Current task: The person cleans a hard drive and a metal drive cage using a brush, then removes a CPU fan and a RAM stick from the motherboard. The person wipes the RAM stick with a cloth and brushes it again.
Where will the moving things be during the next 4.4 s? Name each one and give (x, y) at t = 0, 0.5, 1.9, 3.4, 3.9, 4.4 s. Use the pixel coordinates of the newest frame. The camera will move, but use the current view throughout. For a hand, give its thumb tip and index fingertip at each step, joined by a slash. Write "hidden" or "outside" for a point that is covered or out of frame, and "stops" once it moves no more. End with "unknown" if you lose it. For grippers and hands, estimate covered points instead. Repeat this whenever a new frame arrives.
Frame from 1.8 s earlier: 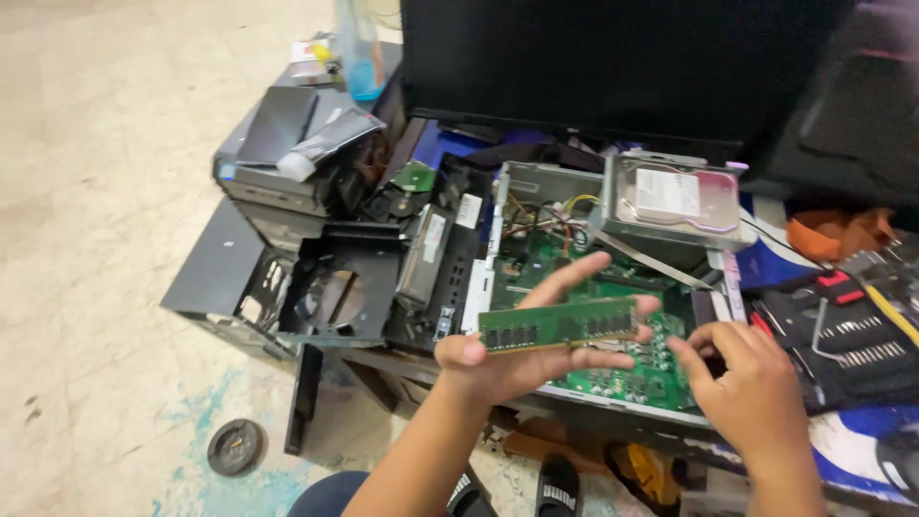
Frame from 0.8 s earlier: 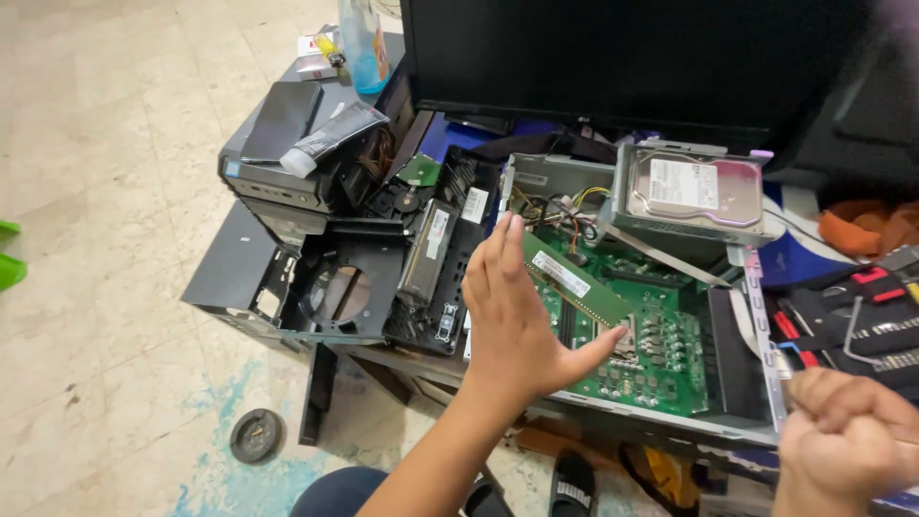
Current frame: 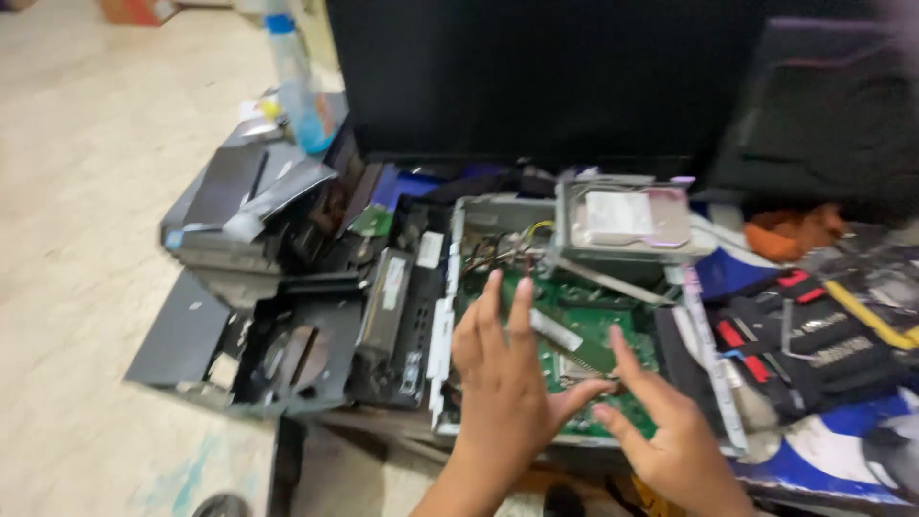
green RAM stick: (563, 335) (578, 342) (465, 280) (592, 368) (581, 367) (573, 359)
left hand: (611, 385)/(522, 286) (536, 359)/(532, 297) (429, 321)/(402, 286) (553, 381)/(542, 348) (538, 378)/(530, 345) (532, 372)/(525, 340)
right hand: (598, 416)/(612, 335) (620, 384)/(633, 328) (586, 433)/(580, 354) (650, 396)/(648, 351) (641, 394)/(648, 354) (628, 390)/(633, 348)

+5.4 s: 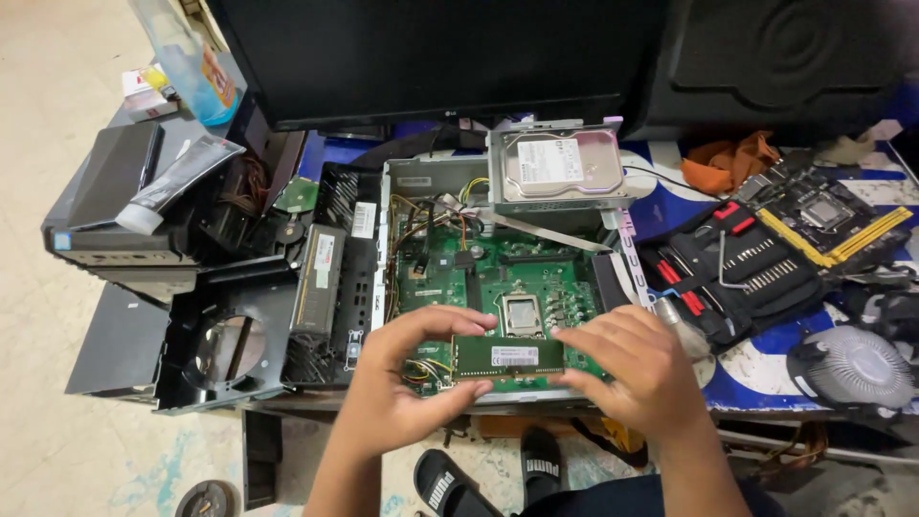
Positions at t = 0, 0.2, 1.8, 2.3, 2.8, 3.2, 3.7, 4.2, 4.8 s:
green RAM stick: (508, 356) (520, 376) (441, 307) (436, 305) (439, 325) (430, 345) (429, 354) stops
orange cloth: (728, 161) (728, 161) (806, 87) (767, 205) (686, 456) (519, 425) (506, 408) (489, 375) (492, 374)
left hand: (489, 384)/(479, 334) (499, 396)/(487, 344) (408, 291)/(421, 259) (393, 296)/(411, 264) (418, 298)/(418, 284) (435, 307)/(441, 298) (435, 314)/(443, 313) (440, 318)/(445, 314) (445, 320)/(450, 322)
right hand: (552, 378)/(558, 336) (576, 415)/(578, 351) outside unknown

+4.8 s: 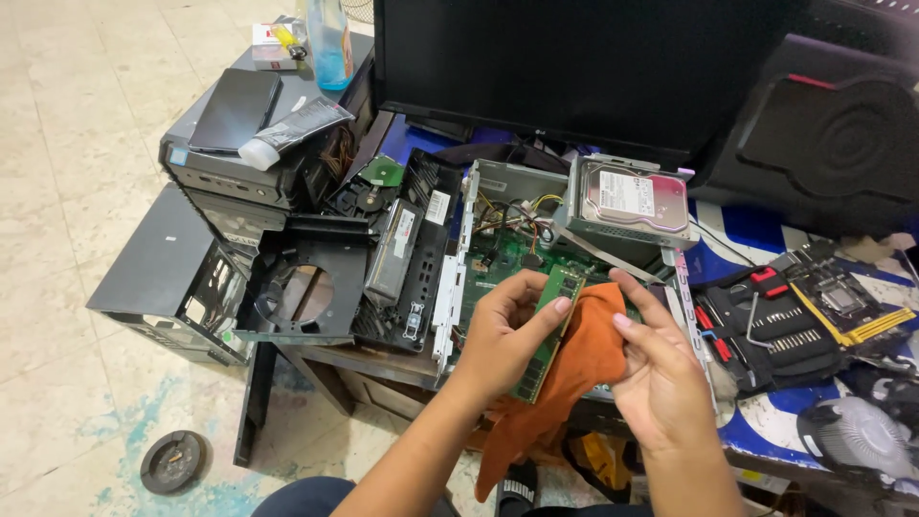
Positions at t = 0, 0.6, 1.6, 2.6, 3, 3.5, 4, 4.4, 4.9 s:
green RAM stick: (547, 333) (548, 340) (537, 348) (545, 357) (530, 323) (525, 326) stops
orange cloth: (572, 366) (575, 368) (595, 417) (593, 427) (602, 406) (596, 402) (590, 403) stops
left hand: (565, 303)/(565, 307) (569, 308)/(575, 304) (553, 293)/(606, 307) (563, 306)/(577, 319) (544, 272)/(560, 275) stops
right hand: (617, 321)/(614, 274) (611, 329)/(608, 298) (630, 345)/(635, 322) (582, 325)/(585, 316) (587, 298)/(584, 294) (562, 295)/(554, 283) stops

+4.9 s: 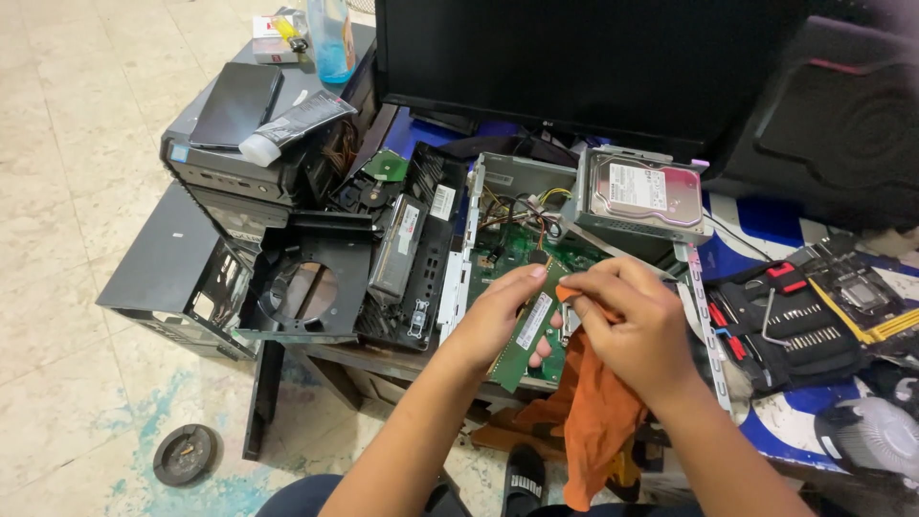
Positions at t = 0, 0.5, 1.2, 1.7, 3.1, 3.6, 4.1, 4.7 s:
green RAM stick: (530, 325) (531, 326) (531, 324) (530, 325) (530, 326) (527, 325) (527, 323) (520, 275)
orange cloth: (596, 405) (593, 408) (587, 406) (587, 402) (596, 398) hidden hidden (788, 228)
left hand: (546, 272)/(560, 271) (547, 273)/(562, 272) (546, 273)/(561, 273) (547, 272)/(562, 272) (547, 272)/(567, 274) (547, 271)/(580, 282) (543, 270)/(578, 277) (502, 238)/(517, 215)
right hand: (569, 288)/(561, 284) (572, 289)/(560, 284) (573, 289)/(561, 283) (575, 285)/(565, 276) (585, 313)/(574, 302) unknown

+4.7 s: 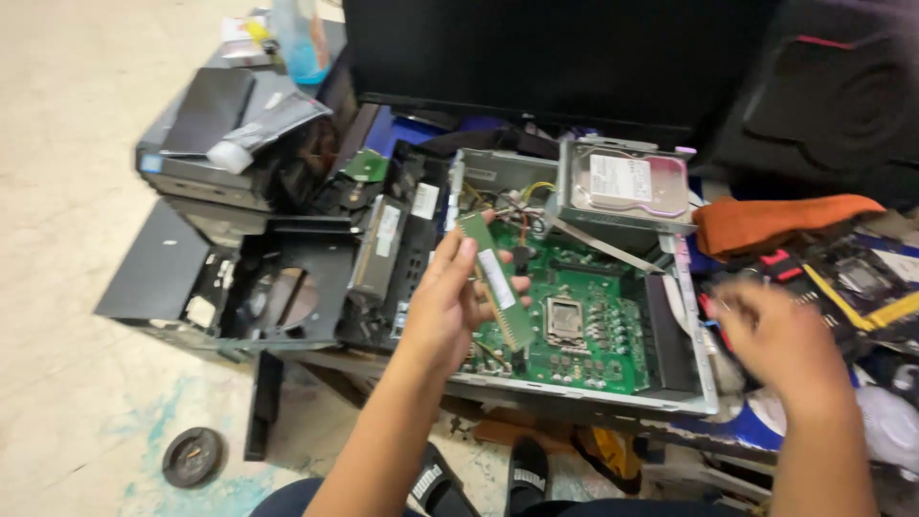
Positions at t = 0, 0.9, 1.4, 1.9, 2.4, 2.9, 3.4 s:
green RAM stick: (495, 280) (487, 289) (483, 281) (496, 296) (505, 261) (506, 248) (480, 242)
blue-handled paintbrush: (722, 356) (834, 330) (611, 197) (608, 219) (572, 236) (587, 210) (618, 188)
left hand: (474, 243)/(492, 217) (461, 241)/(507, 236) (458, 237)/(499, 242) (494, 255)/(503, 264) (501, 272)/(496, 251) (500, 285)/(490, 238) (481, 269)/(464, 242)
right hand: (726, 305)/(726, 302) (839, 354)/(833, 360) (548, 232)/(558, 183) (564, 224)/(552, 207) (553, 256)/(530, 258) (555, 214)/(537, 211) (560, 213)/(585, 180)

